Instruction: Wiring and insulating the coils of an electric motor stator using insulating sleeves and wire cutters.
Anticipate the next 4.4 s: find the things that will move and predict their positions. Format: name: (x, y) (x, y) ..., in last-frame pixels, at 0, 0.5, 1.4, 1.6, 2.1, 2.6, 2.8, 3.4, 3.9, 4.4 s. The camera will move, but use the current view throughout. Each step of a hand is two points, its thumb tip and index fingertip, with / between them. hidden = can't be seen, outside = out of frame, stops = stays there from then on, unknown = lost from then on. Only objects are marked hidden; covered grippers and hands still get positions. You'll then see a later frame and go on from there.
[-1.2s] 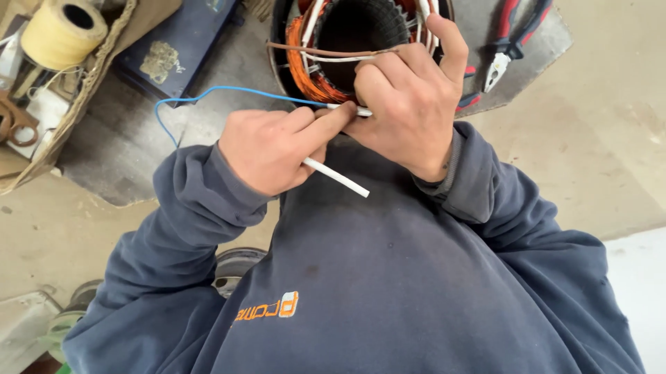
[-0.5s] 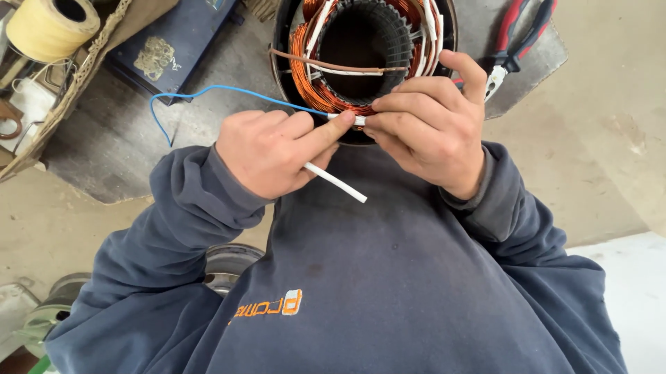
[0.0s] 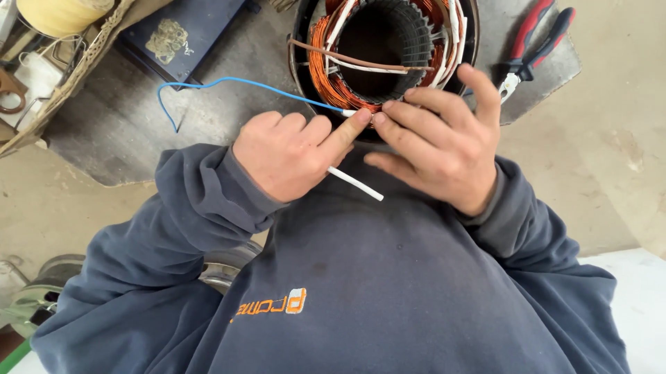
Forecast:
white insulating sleeve: (343, 177) (339, 176) (120, 127) (103, 122) stops
blue lead wire: (226, 80) (228, 79) (245, 85) (245, 85) (224, 68) (198, 85) (200, 99) (336, 212) (320, 191) (293, 175)
left hand: (343, 145)/(368, 108) (337, 149)/(368, 110) (122, 144)/(106, 123) (158, 129)/(137, 108) (127, 117)/(109, 76) (105, 150)/(104, 124) (78, 129)/(40, 100) (267, 122)/(270, 94) (260, 71)/(262, 50) (267, 62)/(267, 31)
right hand: (375, 146)/(383, 116) (375, 142)/(383, 117) (390, 147)/(400, 116) (388, 146)/(403, 112) (339, 208)/(331, 207) (121, 156)/(73, 128) (115, 162)/(52, 146) (334, 145)/(341, 120) (347, 115)/(353, 112) (319, 106)/(320, 104)

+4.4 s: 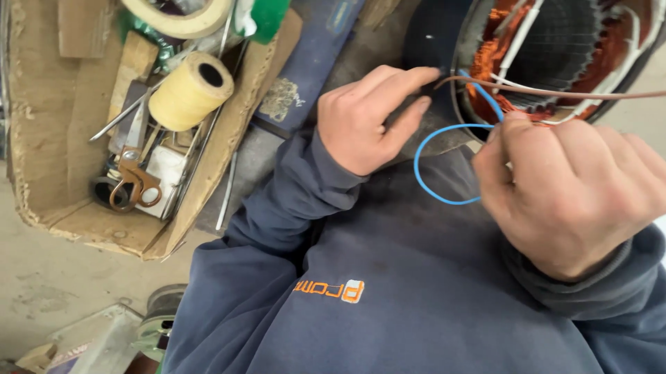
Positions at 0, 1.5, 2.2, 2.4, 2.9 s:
blue lead wire: (463, 203) (468, 205) (467, 209) (485, 220) (484, 221)
left hand: (425, 99)/(431, 70) (429, 78)/(428, 61) (432, 81)/(430, 64) (429, 80)/(428, 63) (442, 156)/(445, 129)
right hand: (510, 135)/(519, 134) (524, 107)/(537, 117) (494, 97)/(527, 126) (515, 123)/(541, 138) (493, 161)/(522, 156)

